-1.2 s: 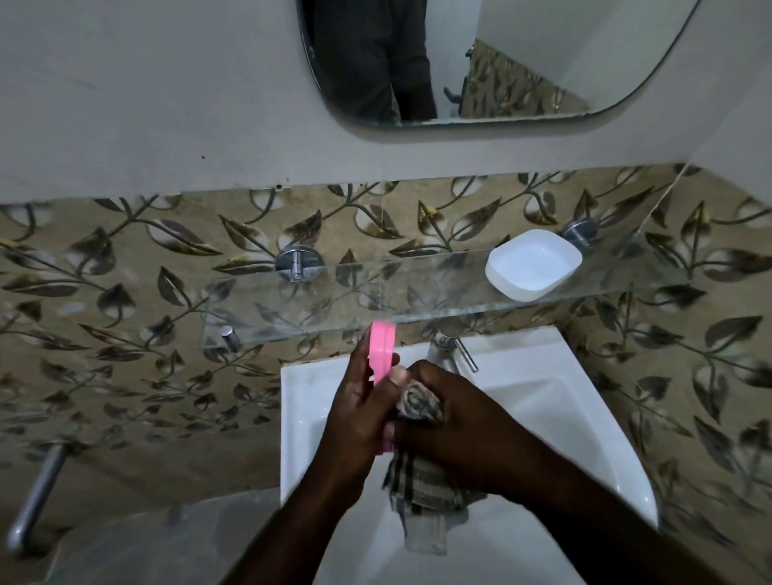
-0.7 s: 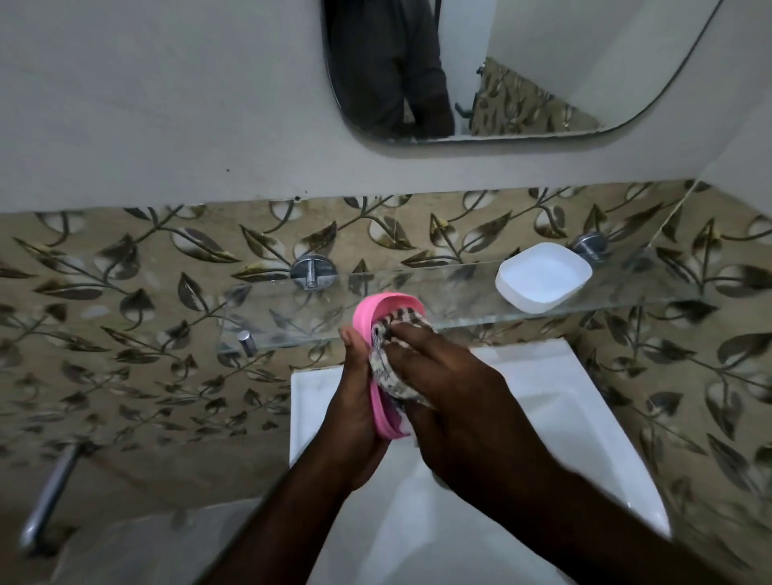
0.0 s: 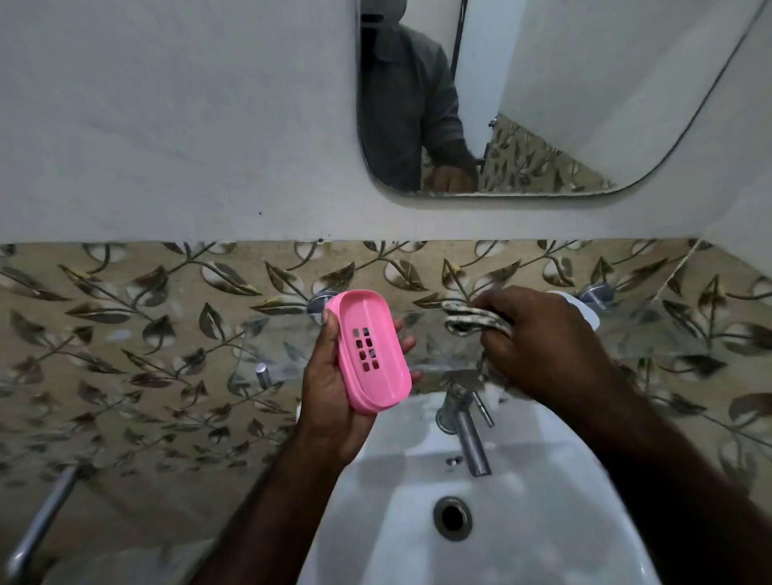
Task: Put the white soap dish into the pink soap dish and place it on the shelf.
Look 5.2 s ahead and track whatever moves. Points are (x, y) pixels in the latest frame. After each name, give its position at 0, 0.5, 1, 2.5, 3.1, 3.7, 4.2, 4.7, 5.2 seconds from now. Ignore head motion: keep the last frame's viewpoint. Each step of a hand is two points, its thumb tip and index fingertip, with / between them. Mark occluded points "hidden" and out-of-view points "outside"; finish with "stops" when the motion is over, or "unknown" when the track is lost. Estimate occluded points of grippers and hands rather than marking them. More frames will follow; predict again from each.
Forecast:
pink soap dish: (370, 350) (362, 341) (378, 337) (376, 364) (344, 372) (372, 370) (380, 367) stops
white soap dish with floral print: (581, 310) (548, 316) (514, 315) (396, 357) (367, 333) (372, 326) (379, 327) stops
checkered cloth: (476, 326) (459, 334) (459, 334) (459, 334) (459, 334) (459, 334) (459, 334) (497, 331) (578, 482)
left hand: (330, 320)/(385, 313) (332, 298)/(383, 301) (338, 304)/(394, 302) (365, 310)/(405, 304) (326, 301)/(332, 300) (346, 318)/(356, 301) (340, 313)/(354, 308) (454, 338)/(441, 299) (532, 443)/(535, 424)
right hand: (486, 330)/(468, 310) (520, 332)/(524, 312) (534, 313)/(496, 285) (379, 337)/(403, 271) (342, 387)/(356, 306) (350, 363)/(368, 308) (363, 362)/(387, 289) (496, 332)/(497, 337) (590, 488)/(580, 442)

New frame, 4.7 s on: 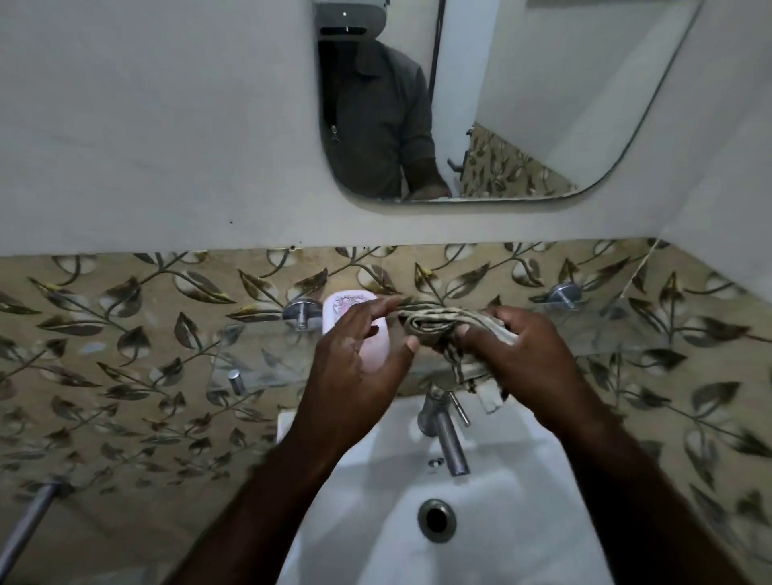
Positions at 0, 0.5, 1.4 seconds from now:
checkered cloth: (456, 328) (545, 473) (530, 401)
left hand: (416, 337)/(404, 300) (504, 438)/(507, 420) (530, 427)/(480, 392)
right hand: (460, 330)/(461, 335) (558, 480)/(549, 436) (506, 412)/(525, 396)

